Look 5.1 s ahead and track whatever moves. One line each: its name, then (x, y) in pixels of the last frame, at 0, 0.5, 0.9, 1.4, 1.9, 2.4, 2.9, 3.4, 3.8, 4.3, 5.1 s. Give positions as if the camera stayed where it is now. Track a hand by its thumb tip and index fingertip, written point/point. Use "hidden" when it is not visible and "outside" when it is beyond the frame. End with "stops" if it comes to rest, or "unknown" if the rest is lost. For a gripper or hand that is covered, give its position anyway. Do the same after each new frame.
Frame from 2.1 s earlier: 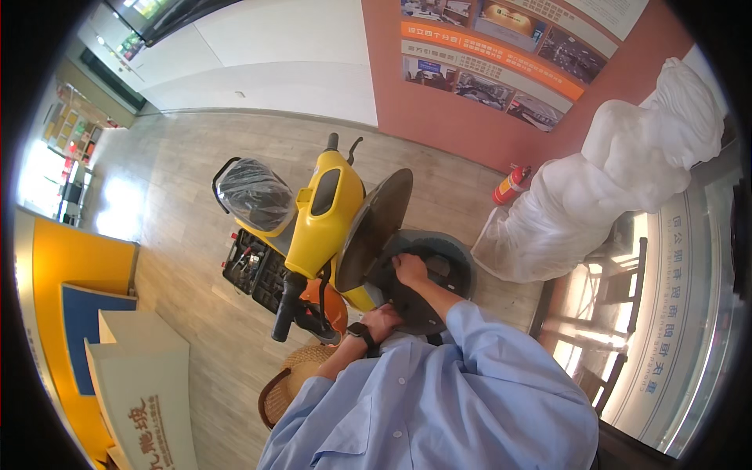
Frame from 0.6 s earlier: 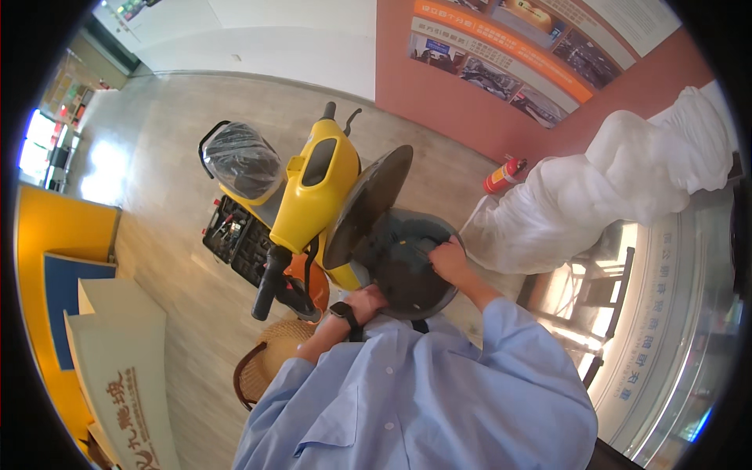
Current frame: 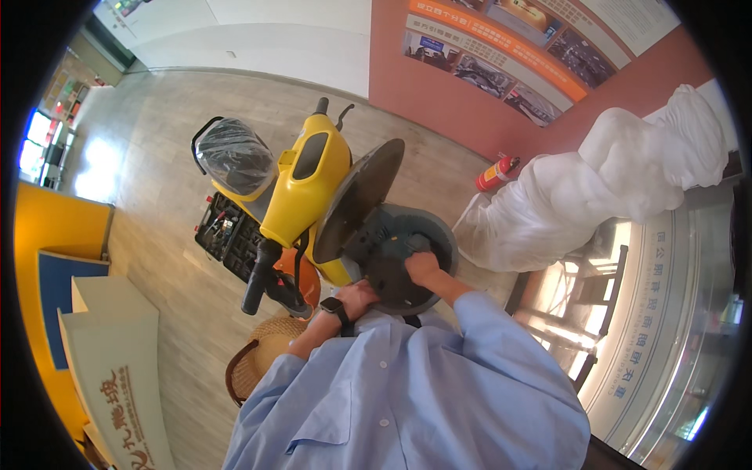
right hand: (415, 270)/(416, 272) (394, 256)/(394, 256) (402, 237)/(405, 239) (417, 232)/(420, 231) (376, 240)/(372, 241) (375, 241)/(372, 245) (373, 240)/(374, 242) (372, 241)/(374, 243) (372, 242)/(377, 243) (377, 238)/(375, 247) (376, 240)/(374, 250)

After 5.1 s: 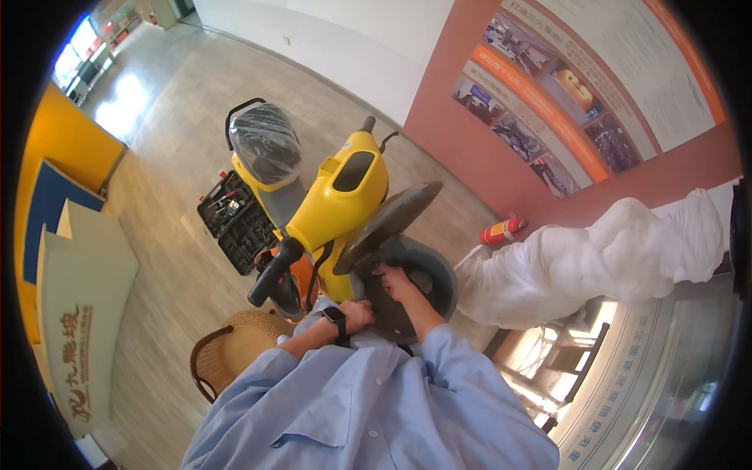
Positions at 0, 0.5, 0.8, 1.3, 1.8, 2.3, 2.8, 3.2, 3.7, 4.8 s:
right hand: (381, 265)/(376, 274) (374, 270)/(377, 267) (377, 263)/(379, 269) (374, 269)/(380, 269) (378, 263)/(374, 271) (378, 263)/(382, 267) (377, 269)/(380, 267) (378, 263)/(379, 267) (384, 271)/(385, 271) (373, 278)/(369, 283)

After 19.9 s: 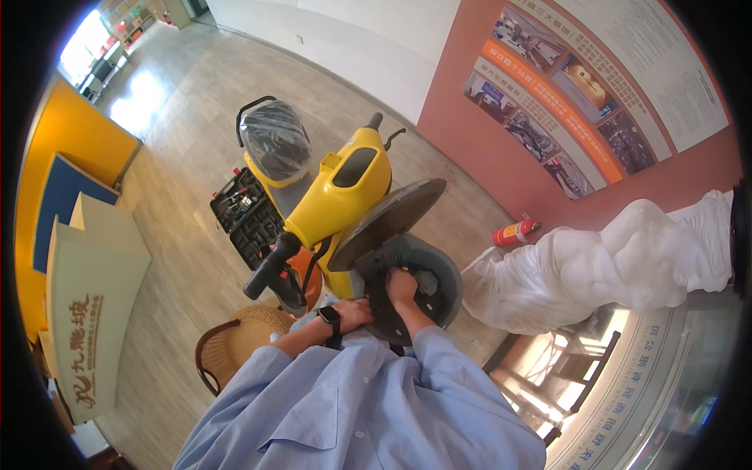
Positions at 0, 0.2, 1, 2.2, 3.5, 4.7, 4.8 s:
right hand: (390, 275)/(392, 274) (388, 272)/(392, 272) (390, 272)/(393, 275) (387, 272)/(389, 270) (380, 260)/(379, 261) (378, 259)/(383, 259) (381, 257)/(386, 257)

